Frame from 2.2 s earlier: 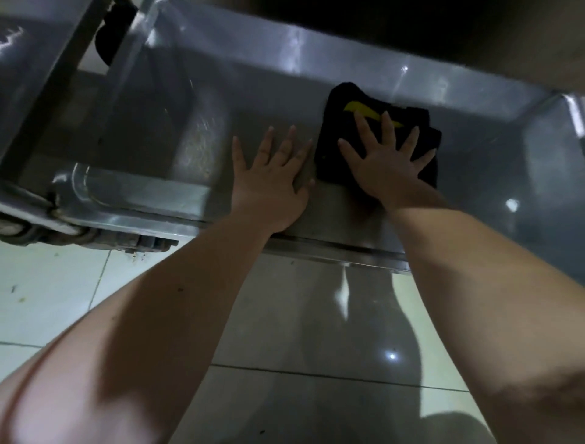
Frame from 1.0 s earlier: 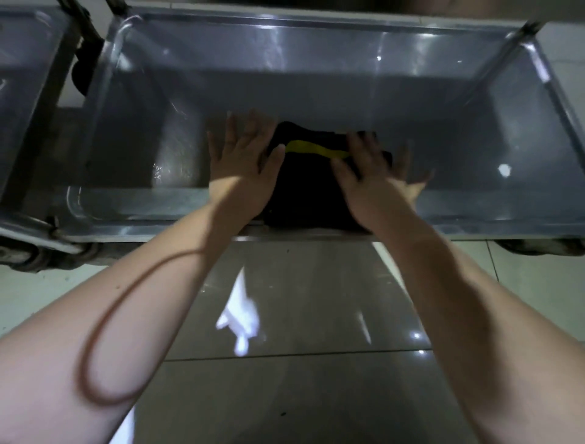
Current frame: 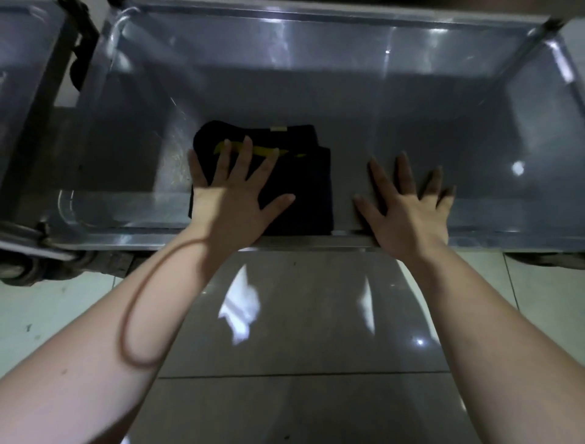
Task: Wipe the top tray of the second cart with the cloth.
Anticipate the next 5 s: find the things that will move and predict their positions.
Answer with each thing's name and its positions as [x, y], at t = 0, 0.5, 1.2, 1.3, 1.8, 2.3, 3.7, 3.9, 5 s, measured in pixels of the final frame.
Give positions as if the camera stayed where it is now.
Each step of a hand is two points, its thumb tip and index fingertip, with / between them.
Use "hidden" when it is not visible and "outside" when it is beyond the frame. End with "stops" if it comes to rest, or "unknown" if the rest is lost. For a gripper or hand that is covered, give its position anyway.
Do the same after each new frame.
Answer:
dark gray and yellow cloth: [262, 180] [257, 119] [229, 192] [184, 197] [165, 115] [179, 181] [127, 203] [214, 178] [332, 188]
left hand: [290, 192]/[273, 146] [321, 127]/[298, 87] [287, 205]/[275, 158] [245, 205]/[227, 159] [226, 119]/[207, 84] [236, 202]/[226, 152] [194, 213]/[183, 168] [278, 195]/[264, 151] [307, 153]/[291, 119]
right hand: [357, 196]/[374, 158] [354, 193]/[368, 155] [298, 171]/[304, 129] [290, 173]/[297, 134] [280, 183]/[289, 143] [279, 182]/[290, 143] [322, 202]/[327, 161] [323, 201]/[328, 159] [385, 145]/[381, 140]

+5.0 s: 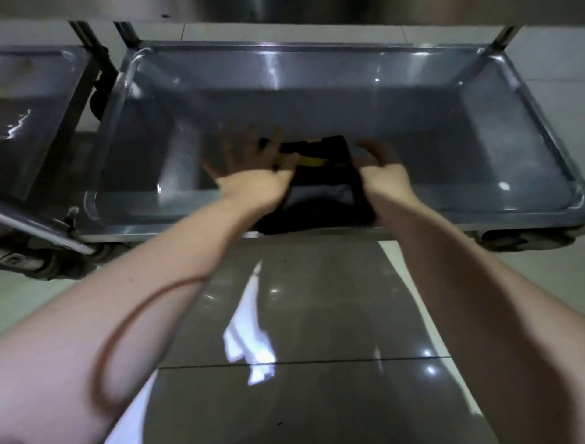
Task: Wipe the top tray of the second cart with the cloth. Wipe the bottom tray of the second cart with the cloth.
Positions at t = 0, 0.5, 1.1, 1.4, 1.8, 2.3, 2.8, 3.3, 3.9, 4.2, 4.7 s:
dark gray and yellow cloth: [315, 186] [409, 182] [340, 195] [488, 193] [335, 209] [329, 206] [361, 215] hidden hidden hidden hidden
left hand: [292, 156]/[278, 130] [285, 189]/[270, 154] [267, 183]/[264, 158] [277, 189]/[273, 158] [269, 185]/[264, 146] [318, 269]/[313, 211] [330, 249]/[352, 199] unknown
right hand: [357, 147]/[354, 144] [362, 187]/[372, 157] [296, 203]/[302, 170] [439, 191]/[454, 168] [280, 214]/[294, 178] [363, 245]/[341, 205] [420, 226]/[393, 200] unknown

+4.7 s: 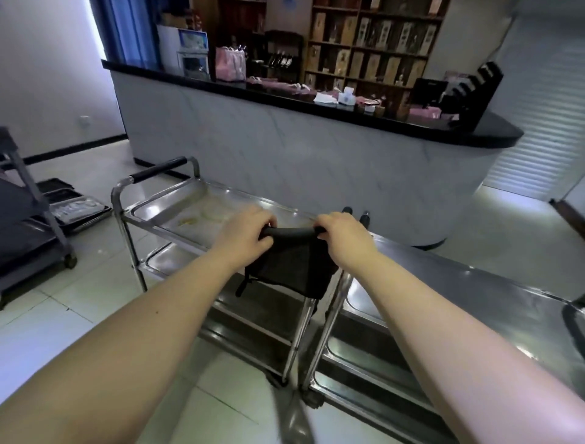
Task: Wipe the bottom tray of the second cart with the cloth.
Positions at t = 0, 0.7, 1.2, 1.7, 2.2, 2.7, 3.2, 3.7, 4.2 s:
dark gray and yellow cloth: [291, 260] [309, 154] [283, 187] [295, 208] [281, 252] [283, 258] [306, 233] [287, 264] [293, 257]
left hand: [269, 237]/[273, 228] [292, 138]/[296, 132] [274, 174]/[279, 171] [279, 202]/[285, 200] [261, 244]/[267, 243] [266, 235]/[273, 228] [267, 235]/[273, 227] [267, 235]/[273, 227] [275, 222]/[281, 217]
right hand: [322, 231]/[320, 231] [336, 135]/[331, 133] [305, 180]/[304, 178] [310, 210]/[308, 207] [285, 268]/[288, 261] [269, 256]/[282, 251] [292, 229]/[303, 225] [272, 260]/[285, 258] [278, 254]/[289, 249]

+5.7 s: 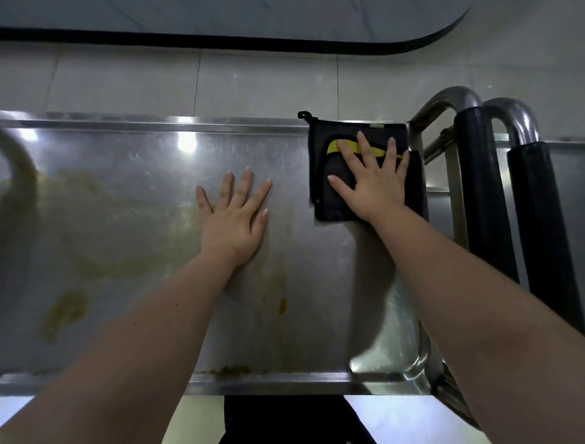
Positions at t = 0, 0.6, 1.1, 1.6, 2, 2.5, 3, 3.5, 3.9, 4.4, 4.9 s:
dark gray and yellow cloth: [366, 171] [325, 281] [328, 280] [270, 316] [310, 322] [285, 193] [300, 298] [290, 171] [288, 278] [280, 317] [234, 317]
left hand: [263, 207]/[264, 177] [258, 213]/[261, 182] [217, 244]/[220, 211] [207, 237]/[216, 208] [214, 239]/[218, 208] [219, 238]/[204, 200] [220, 240]/[207, 202] [221, 239]/[208, 201] [220, 242]/[210, 205] [171, 268]/[172, 233] [163, 259]/[165, 226]
right hand: [331, 175]/[343, 142] [290, 281]/[310, 243] [293, 283]/[312, 245] [235, 318]/[258, 277] [270, 324]/[291, 284] [251, 199]/[263, 163] [265, 312]/[277, 272] [253, 176]/[268, 143] [252, 285]/[270, 246] [243, 319]/[266, 277] [198, 325]/[219, 280]

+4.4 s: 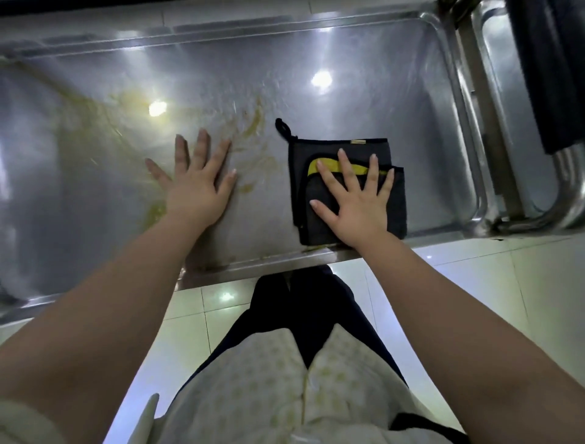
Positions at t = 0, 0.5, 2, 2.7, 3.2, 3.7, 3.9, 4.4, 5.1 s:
dark gray and yellow cloth: [346, 191] [305, 199] [258, 65] [258, 86] [269, 186] [346, 195] [256, 209] [233, 208] [232, 209]
left hand: [233, 171]/[225, 140] [224, 163]/[217, 133] [183, 133]/[170, 102] [182, 130]/[168, 99] [182, 130]/[169, 98] [184, 133]/[168, 101] [182, 132]/[168, 100] [132, 179]/[122, 152] [88, 144]/[79, 112]
right hand: [314, 199]/[324, 161] [275, 211]/[283, 171] [223, 73]/[234, 40] [225, 93]/[238, 60] [236, 203]/[248, 166] [310, 208]/[326, 174] [222, 233]/[233, 189] [198, 229]/[208, 181] [199, 230]/[210, 187]

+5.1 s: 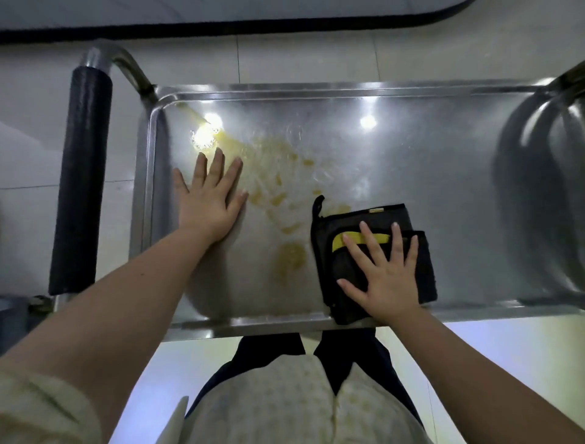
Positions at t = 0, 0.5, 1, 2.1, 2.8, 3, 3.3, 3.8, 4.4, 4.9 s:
dark gray and yellow cloth: [373, 262] [322, 150] [338, 231] [420, 256] [301, 236] [293, 151] [284, 122] [296, 209] [285, 141] [286, 139]
left hand: [243, 190]/[236, 159] [241, 189]/[235, 159] [243, 187]/[236, 156] [253, 180]/[247, 149] [228, 178]/[219, 149] [227, 177]/[217, 148] [229, 178]/[219, 147] [225, 186]/[215, 156] [231, 178]/[221, 148] [246, 150]/[233, 121]
right hand: [339, 278]/[347, 237] [287, 155]/[301, 121] [308, 247]/[319, 209] [386, 261]/[403, 231] [267, 254]/[275, 212] [260, 161]/[273, 125] [249, 136]/[266, 102] [261, 227]/[272, 190] [260, 186]/[271, 146] [309, 143]/[319, 127]

